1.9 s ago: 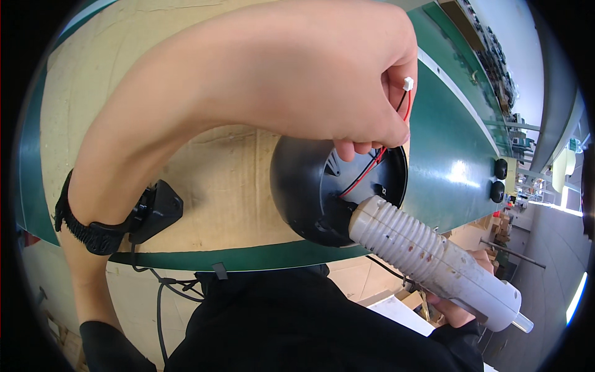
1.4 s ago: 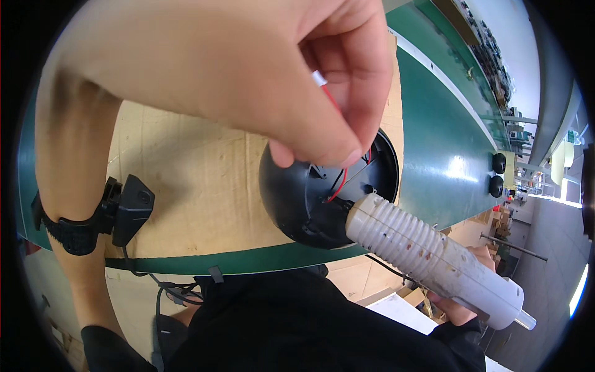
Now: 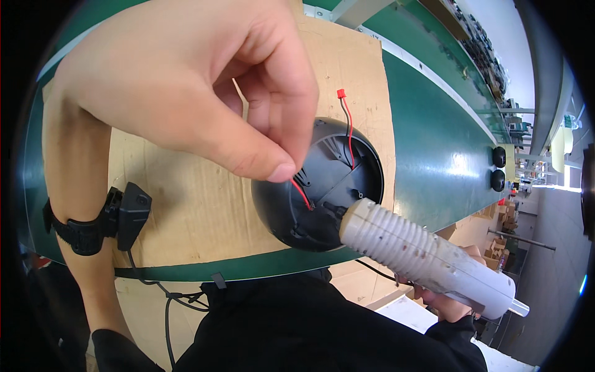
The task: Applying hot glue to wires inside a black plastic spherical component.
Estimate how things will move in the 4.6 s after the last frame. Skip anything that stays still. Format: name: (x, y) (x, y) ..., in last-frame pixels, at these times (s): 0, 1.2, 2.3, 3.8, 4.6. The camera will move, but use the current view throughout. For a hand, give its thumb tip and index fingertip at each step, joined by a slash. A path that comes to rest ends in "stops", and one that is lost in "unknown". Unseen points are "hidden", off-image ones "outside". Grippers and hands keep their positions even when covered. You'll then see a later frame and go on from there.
white hot glue gun: (430, 260) hidden (446, 238) (441, 245) (443, 237)
left hand: (270, 167)/(281, 162) (378, 130)/(383, 123) (381, 126)/(383, 123) (288, 160)/(317, 162) (293, 154)/(318, 153)

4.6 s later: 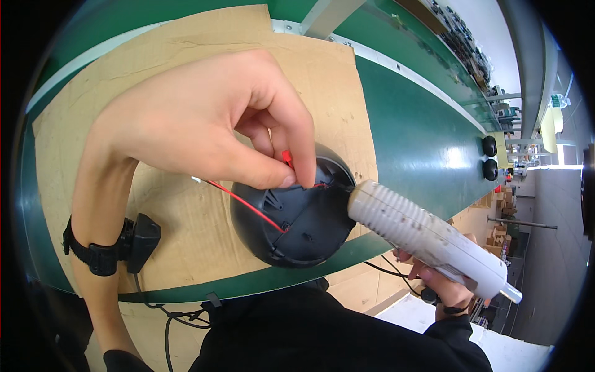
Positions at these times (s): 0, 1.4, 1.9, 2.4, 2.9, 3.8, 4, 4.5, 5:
white hot glue gun: (431, 242) (426, 263) (400, 178) (302, 176) (302, 176) (302, 176) (302, 176) (304, 170) (314, 168)
black plastic sphere with red wires: (294, 205) (288, 206) (249, 171) (68, 189) (423, 212) hidden hidden hidden hidden
left hand: (263, 182)/(287, 177) (269, 169)/(286, 144) (207, 125)/(243, 103) unknown
right hand: (415, 274)/(420, 259) (426, 293)/(432, 274) (390, 191)/(401, 176) (342, 299)/(392, 203) (389, 254)/(449, 200) (431, 190)/(444, 180) (414, 218)/(423, 198) (335, 223)/(338, 181) (328, 209)/(340, 161)

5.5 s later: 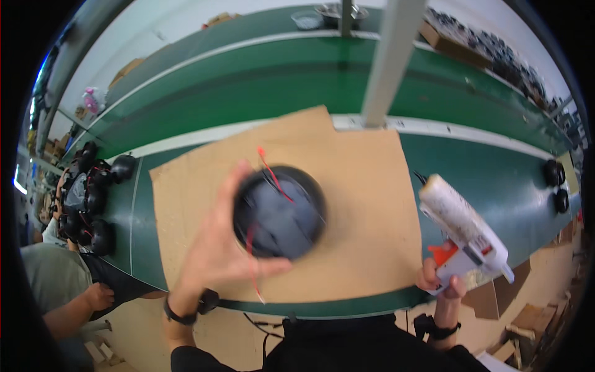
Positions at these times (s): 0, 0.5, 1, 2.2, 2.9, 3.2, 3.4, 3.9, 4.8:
white hot glue gun: (465, 234) (452, 273) (397, 305) (388, 292) (386, 294) (392, 290) (392, 291) (403, 298) (404, 299)
black plastic sphere with red wires: (279, 213) (358, 260) (334, 253) (345, 253) (292, 245) (297, 237) (296, 241) (320, 250) (327, 251)
left hand: (284, 264)/(241, 161) (322, 260)/(313, 254) (365, 212)/(362, 208) (368, 191)/(364, 194) (280, 256)/(289, 254) (285, 256)/(295, 260) (288, 252)/(295, 249) (316, 210)/(327, 209) (349, 212)/(341, 218)
right hand: (455, 280)/(441, 247) (440, 305)/(434, 289) (407, 335)/(414, 315) (417, 324)/(421, 308) (406, 319)/(415, 308) (418, 320)/(417, 305) (414, 318)/(420, 305) (413, 321)/(432, 305) (422, 338)/(425, 310)

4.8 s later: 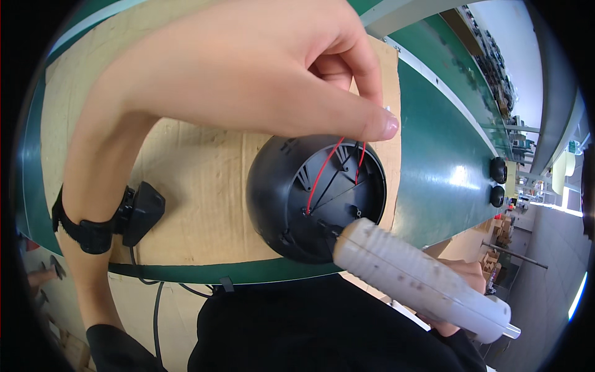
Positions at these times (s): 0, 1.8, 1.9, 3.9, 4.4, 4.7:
white hot glue gun: (424, 281) (450, 261) (450, 261) (443, 260) (440, 248) (439, 251)
left hand: (409, 136)/(357, 140) (392, 147)/(394, 144) (392, 154)/(395, 150) (344, 135)/(347, 132) (342, 134)/(343, 131) (333, 144)/(340, 135)
right hand: (402, 313)/(411, 282) (431, 297)/(442, 267) (432, 296)/(442, 267) (426, 271)/(430, 266) (417, 284)/(423, 261) (414, 282)/(417, 264)

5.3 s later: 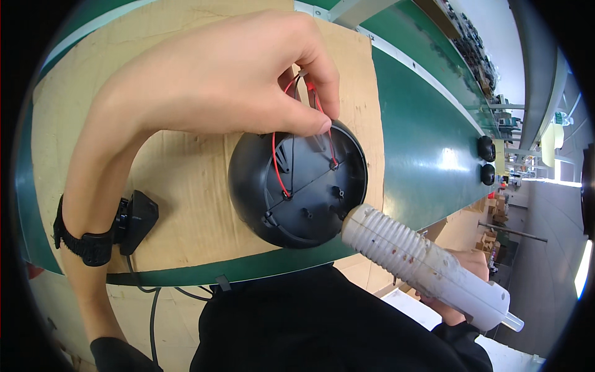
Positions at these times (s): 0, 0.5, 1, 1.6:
white hot glue gun: (428, 268) (469, 273) (382, 157) (399, 173)
black plastic sphere with red wires: (297, 182) (300, 181) (286, 171) (279, 37)
left hand: (317, 123)/(316, 115) (325, 120)/(325, 109) (296, 122)/(312, 107) outside
right hand: (407, 311)/(419, 276) (462, 306)/(484, 263) (382, 183)/(392, 160) (374, 227)/(437, 126)

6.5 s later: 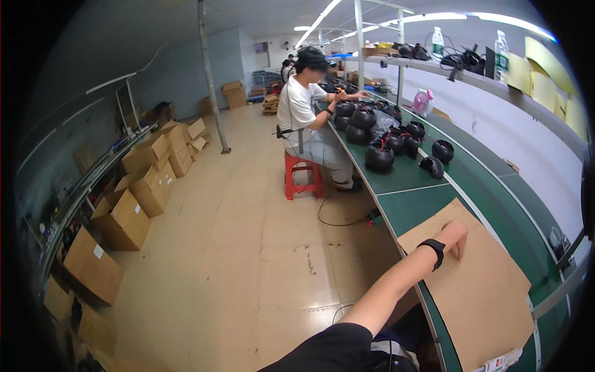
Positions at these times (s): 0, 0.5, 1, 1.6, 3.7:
left hand: (456, 261)/(454, 245) (456, 260)/(452, 247) (455, 258)/(453, 240) (463, 248)/(453, 226) (521, 274)/(524, 261)

